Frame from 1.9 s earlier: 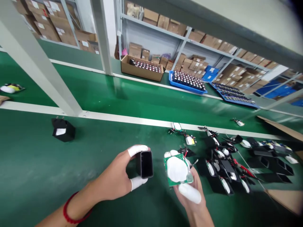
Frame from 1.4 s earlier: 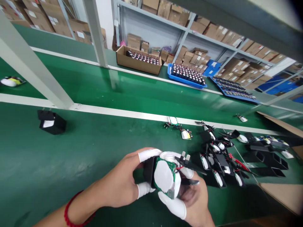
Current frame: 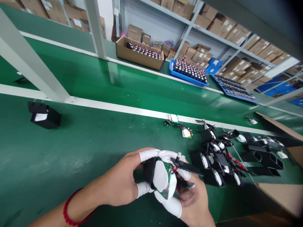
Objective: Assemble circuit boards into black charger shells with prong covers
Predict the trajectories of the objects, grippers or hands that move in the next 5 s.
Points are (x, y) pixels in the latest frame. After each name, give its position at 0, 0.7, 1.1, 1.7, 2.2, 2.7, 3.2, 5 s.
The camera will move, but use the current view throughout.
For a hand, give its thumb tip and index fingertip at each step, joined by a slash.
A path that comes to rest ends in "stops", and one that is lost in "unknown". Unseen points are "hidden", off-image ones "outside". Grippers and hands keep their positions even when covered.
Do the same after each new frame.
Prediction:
black charger shell: (150, 172) (147, 173) (148, 170) (143, 169) (145, 170) (146, 167) (177, 175) hidden
circuit board with prong cover: (163, 177) (159, 178) (158, 168) (152, 164) (151, 165) (152, 163) (178, 174) hidden
thin dark tweezers: (185, 183) (175, 184) (170, 175) (160, 161) (162, 163) (166, 166) (186, 194) hidden
left hand: (156, 186)/(166, 157) (151, 189)/(163, 157) (156, 186)/(159, 155) (147, 177)/(151, 155) (146, 177)/(150, 155) (148, 173)/(149, 150) (172, 187)/(172, 155) unknown
right hand: (156, 201)/(165, 171) (151, 209)/(160, 163) (153, 177)/(159, 157) (149, 159)/(148, 155) (151, 160)/(150, 157) (153, 166)/(154, 159) (187, 173)/(179, 182) unknown

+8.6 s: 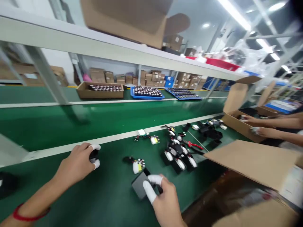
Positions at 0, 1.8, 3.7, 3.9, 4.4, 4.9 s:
circuit board with prong cover: (138, 166) (138, 166) (138, 166) (138, 166) (141, 167) (154, 168)
black charger shell: hidden hidden (105, 187) (105, 187) (110, 181) (124, 189)
black charger shell: (142, 184) hidden (102, 170) stops
black charger shell: (94, 154) hidden (68, 159) stops
left hand: (100, 158)/(102, 151) outside unknown

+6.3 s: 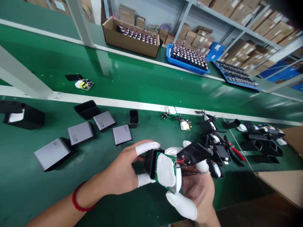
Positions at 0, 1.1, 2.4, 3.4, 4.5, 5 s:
circuit board with prong cover: (167, 171) (163, 169) (153, 160) (158, 160) hidden hidden
circuit board with prong cover: (83, 84) (83, 84) (83, 84) (83, 84) (175, 96) (180, 96)
black charger shell: (152, 163) (151, 165) (149, 163) (158, 166) hidden hidden
thin dark tweezers: (189, 173) (185, 172) (162, 157) hidden hidden hidden
left hand: (157, 179)/(162, 149) (157, 181)/(161, 151) (151, 154)/(153, 162) (151, 155)/(155, 155) (174, 99)/(175, 93) (183, 100)/(182, 95)
right hand: (166, 196)/(185, 146) (159, 193)/(173, 150) (148, 159)/(149, 152) (153, 166)/(156, 152) unknown

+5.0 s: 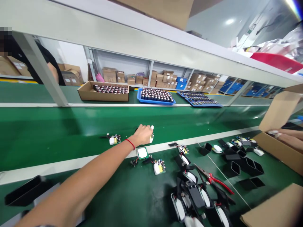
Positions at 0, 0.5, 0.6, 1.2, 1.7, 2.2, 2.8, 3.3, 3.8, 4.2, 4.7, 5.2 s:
circuit board with prong cover: (151, 136) outside outside outside outside outside outside outside outside outside outside outside
black charger shell: (89, 188) (89, 188) (89, 188) (96, 184) outside outside outside outside outside outside outside outside
left hand: (153, 140)/(152, 135) outside outside (99, 196)/(103, 167) outside/(113, 220) outside outside outside outside outside outside outside/(118, 225)

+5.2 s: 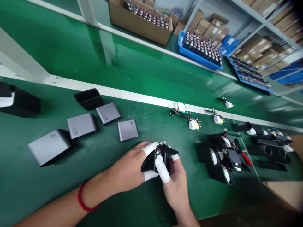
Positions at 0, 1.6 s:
circuit board with prong cover: (161, 158) (171, 170)
black charger shell: (149, 162) (167, 173)
thin dark tweezers: (171, 164) (179, 192)
left hand: (156, 172)/(160, 147) (166, 182)/(171, 147)
right hand: (159, 161)/(164, 146) (182, 174)/(171, 170)

